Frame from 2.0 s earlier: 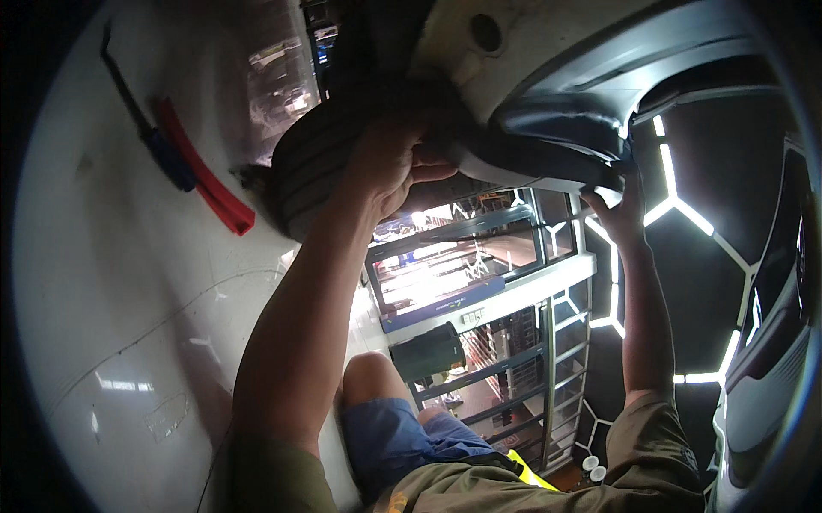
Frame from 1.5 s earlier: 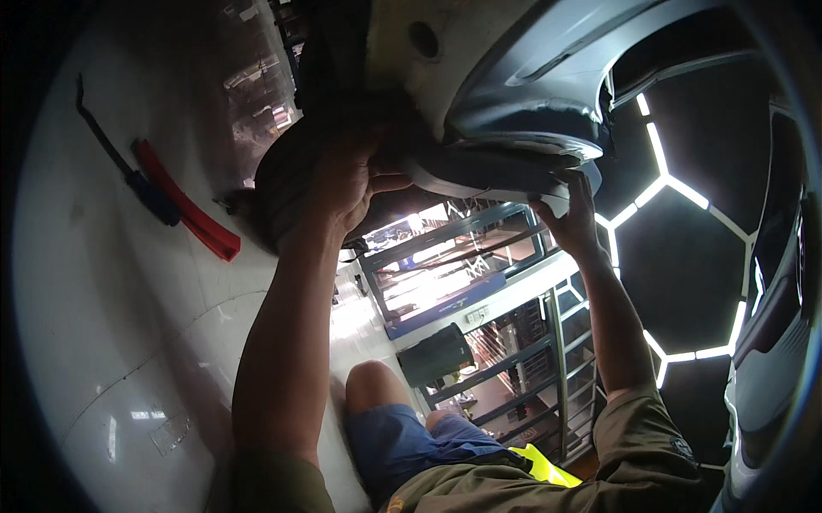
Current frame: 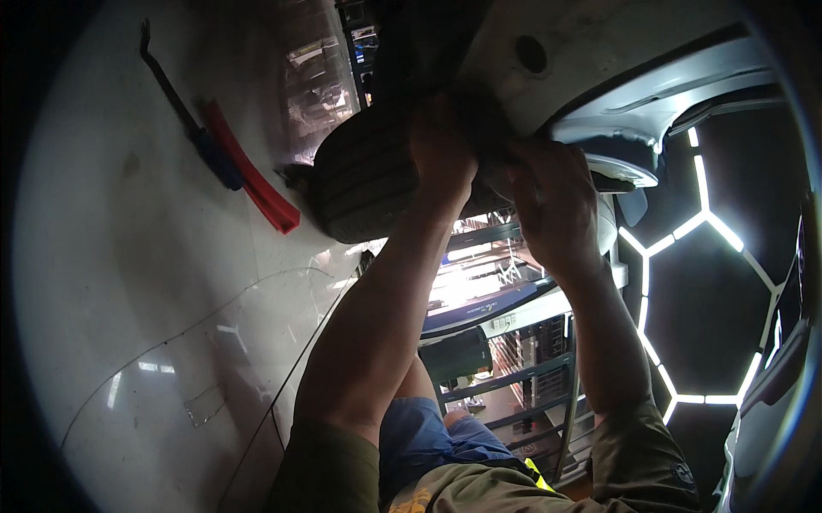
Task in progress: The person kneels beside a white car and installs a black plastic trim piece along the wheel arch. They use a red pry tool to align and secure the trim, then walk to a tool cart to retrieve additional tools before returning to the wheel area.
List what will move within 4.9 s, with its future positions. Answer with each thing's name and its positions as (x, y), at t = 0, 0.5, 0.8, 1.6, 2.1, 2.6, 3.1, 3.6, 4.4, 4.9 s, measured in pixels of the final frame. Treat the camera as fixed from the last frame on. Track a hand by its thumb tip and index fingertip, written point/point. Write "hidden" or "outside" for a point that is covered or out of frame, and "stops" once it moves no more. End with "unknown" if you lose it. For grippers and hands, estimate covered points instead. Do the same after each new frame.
black plastic wheel arch trim: (503, 160) (521, 175) (528, 173) (539, 178) (538, 175) (537, 179) (522, 193) (498, 165) (464, 130) (541, 177)
blue-handled clip remover: (205, 144) (205, 144) (190, 135) (424, 262) (418, 242) (413, 236) (430, 200) (450, 157) (342, 83) (194, 85)
left hand: (449, 108)/(458, 105) (426, 104)/(458, 117) (385, 115)/(425, 128) (432, 102)/(443, 131) (483, 140)/(463, 156) (476, 140)/(452, 151) (416, 143)/(413, 130) outside/(393, 12) (214, 39)/(225, 34) unknown
right hand: (520, 169)/(516, 148) (285, 186)/(279, 141) (202, 183)/(207, 132) (433, 240)/(409, 227) (439, 223)/(417, 225) (428, 208)/(402, 197) (347, 206)/(384, 168) (509, 155)/(476, 137) (495, 171)/(466, 108) (303, 230)/(294, 213)

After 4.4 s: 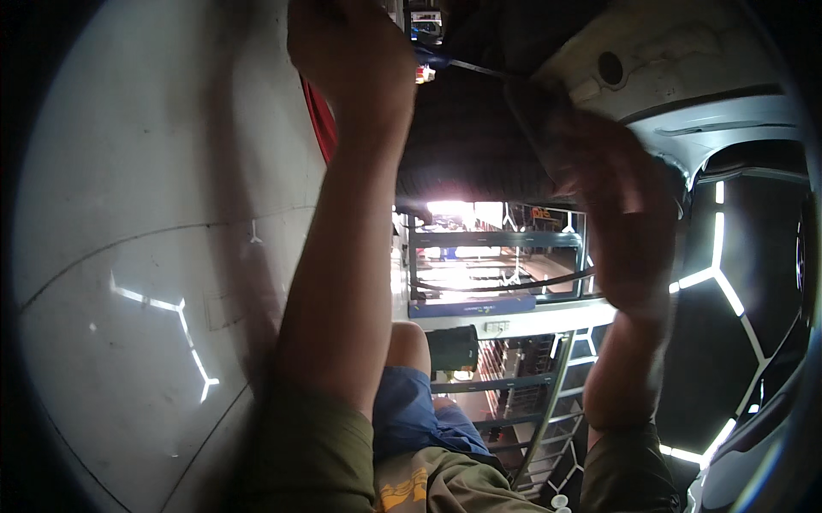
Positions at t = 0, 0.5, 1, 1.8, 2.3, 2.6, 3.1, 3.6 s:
black plastic wheel arch trim: (546, 128) (596, 186) stops
blue-handled clip remover: (439, 59) (303, 14) (169, 13) stops
short yellow-and-black clip remover: hidden hidden hidden (178, 246) (58, 289) (103, 267) (295, 345) (305, 361)
right hand: (591, 155)/(573, 107) (370, 178)/(365, 160) (363, 159)/(361, 144) (150, 266)/(125, 197) (94, 278)/(66, 157) (118, 262)/(107, 150) (306, 355)/(303, 330) (315, 366)/(311, 340)

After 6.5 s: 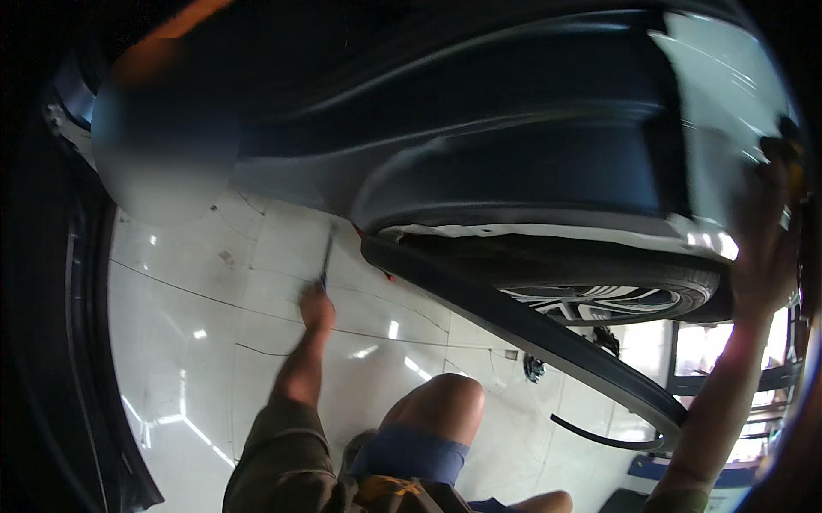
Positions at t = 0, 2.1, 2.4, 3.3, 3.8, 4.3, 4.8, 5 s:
blue-handled clip remover: (324, 272) hidden (672, 458) (717, 259) (707, 182) (680, 125) (651, 79) (642, 62)
short yellow-and-black clip remover: hidden (688, 388) hidden hidden hidden hidden (650, 103) (647, 93)
left hand: (319, 295)/(315, 286) (692, 386)/(687, 384) (698, 365)/(693, 363) (698, 237)/(694, 238) (672, 197)/(670, 200) (651, 93)/(647, 92) (647, 102)/(648, 105) (636, 88)/(639, 92)

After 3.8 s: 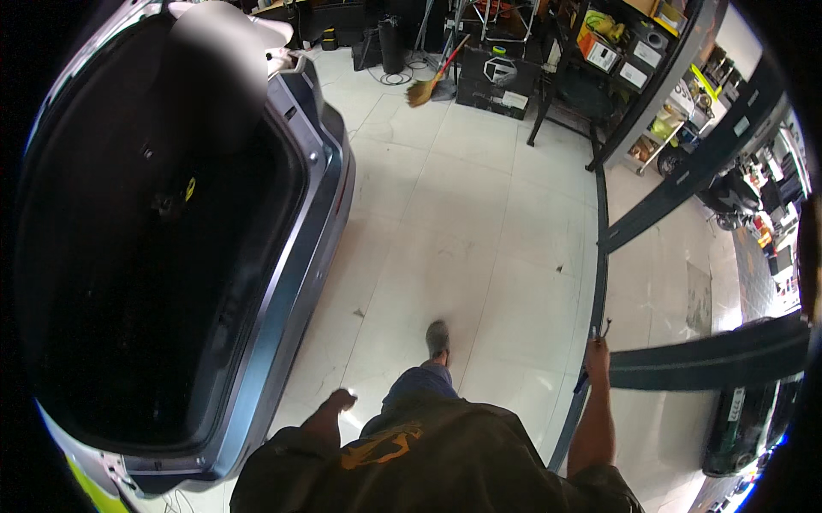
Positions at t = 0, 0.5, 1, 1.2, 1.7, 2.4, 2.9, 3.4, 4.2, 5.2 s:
blue-handled clip remover: (592, 359) (574, 204) (545, 115) (514, 90) (527, 97) (455, 73) (485, 74) (485, 78) (437, 72) (324, 57)
short yellow-and-black clip remover: hidden hidden (388, 212) (389, 192) (407, 96) (462, 97) (485, 95) (488, 100) (434, 72) (323, 56)
left hand: (355, 392)/(347, 396) (382, 191)/(376, 193) (402, 205)/(403, 211) (404, 179)/(406, 185) (413, 92)/(412, 100) (460, 90)/(460, 100) (477, 93)/(477, 95) (478, 106)/(478, 102) (417, 71)/(417, 74) (312, 55)/(314, 56)
right hand: (584, 344)/(587, 344) (558, 316)/(560, 320) (528, 108)/(531, 109) (499, 85)/(501, 87) (515, 100)/(517, 104) (446, 76)/(442, 79) (490, 82)/(483, 90) (486, 83)/(477, 92) (434, 67)/(434, 70) (393, 52)/(396, 55)

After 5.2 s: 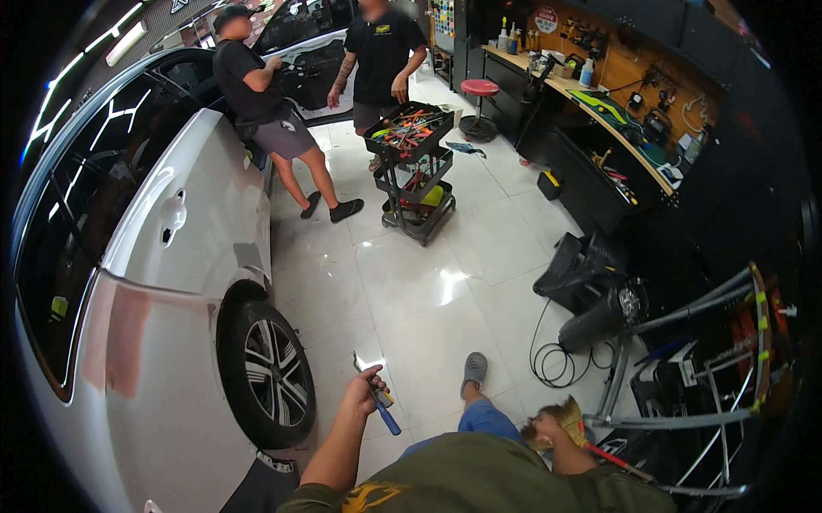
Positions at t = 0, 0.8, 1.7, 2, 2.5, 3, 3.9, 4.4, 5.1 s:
blue-handled clip remover: (379, 404) (376, 272) (409, 171) (428, 180) (430, 158) (424, 152) (418, 155) (423, 162) (417, 141)
short yellow-and-black clip remover: (383, 395) (377, 267) (404, 170) (418, 180) (428, 158) (425, 151) (420, 155) (424, 162) (415, 141)
wide red plastic pry tool: hidden (418, 135) (418, 135) (413, 129) (420, 113) stops
left hand: (372, 370)/(378, 368) (365, 248)/(369, 250) (393, 163)/(392, 170) (406, 174)/(402, 183) (413, 157)/(417, 158) (413, 149)/(418, 152) (410, 152)/(412, 156) (416, 159)/(416, 163) (407, 137)/(403, 142)
right hand: (531, 423)/(532, 425) (484, 201)/(485, 203) (428, 127)/(424, 129) (427, 138)/(423, 139) (431, 134)/(429, 136) (431, 131)/(430, 133) (430, 123)/(426, 119) (438, 129)/(434, 128) (438, 124)/(432, 126)

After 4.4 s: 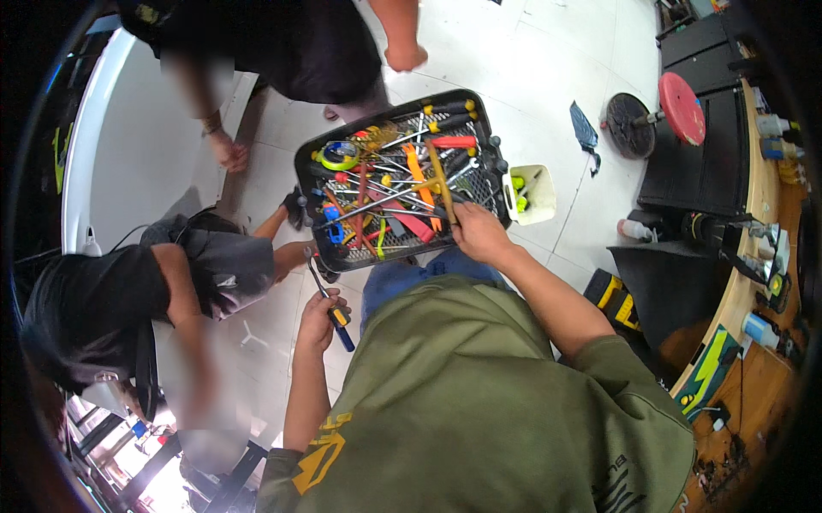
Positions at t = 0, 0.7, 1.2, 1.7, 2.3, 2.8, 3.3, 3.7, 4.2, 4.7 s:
blue-handled clip remover: (334, 315) (330, 300) (334, 319) (330, 332) (323, 317) (328, 315) (325, 323) stops
short yellow-and-black clip remover: (338, 314) (327, 298) (334, 312) (333, 327) (326, 313) (333, 310) (330, 321) stops
T-wrench with yellow-brown handle: (441, 180) (442, 195) (442, 183) (442, 183) (482, 187) (469, 189) (466, 194) (472, 189) stops
T-wrench with reddish handle: (361, 199) (361, 199) (361, 199) (357, 203) (360, 234) (355, 259) (343, 249) stops
red-and-black screwdriver: hidden hidden (330, 175) (319, 178) (324, 210) (312, 247) (297, 233) stops
wide red plastic pry tool: (411, 222) (411, 222) (411, 222) (411, 222) (394, 233) hidden hidden hidden hidden hidden
left hand: (334, 297)/(337, 291) (322, 278)/(328, 260) (332, 295)/(337, 289) (330, 312)/(332, 304) (323, 297)/(327, 290) (331, 294)/(335, 286) (328, 305)/(331, 296) (326, 309)/(329, 300) (324, 310)/(328, 301) (325, 306)/(327, 308)
right hand: (458, 227)/(457, 214) (455, 233)/(451, 216) (398, 201)/(394, 180) (404, 208)/(399, 180) (449, 223)/(447, 213) (444, 233)/(435, 227) (438, 234)/(431, 227) (437, 227)/(438, 221) (437, 229)/(435, 221) (432, 225)/(434, 204)

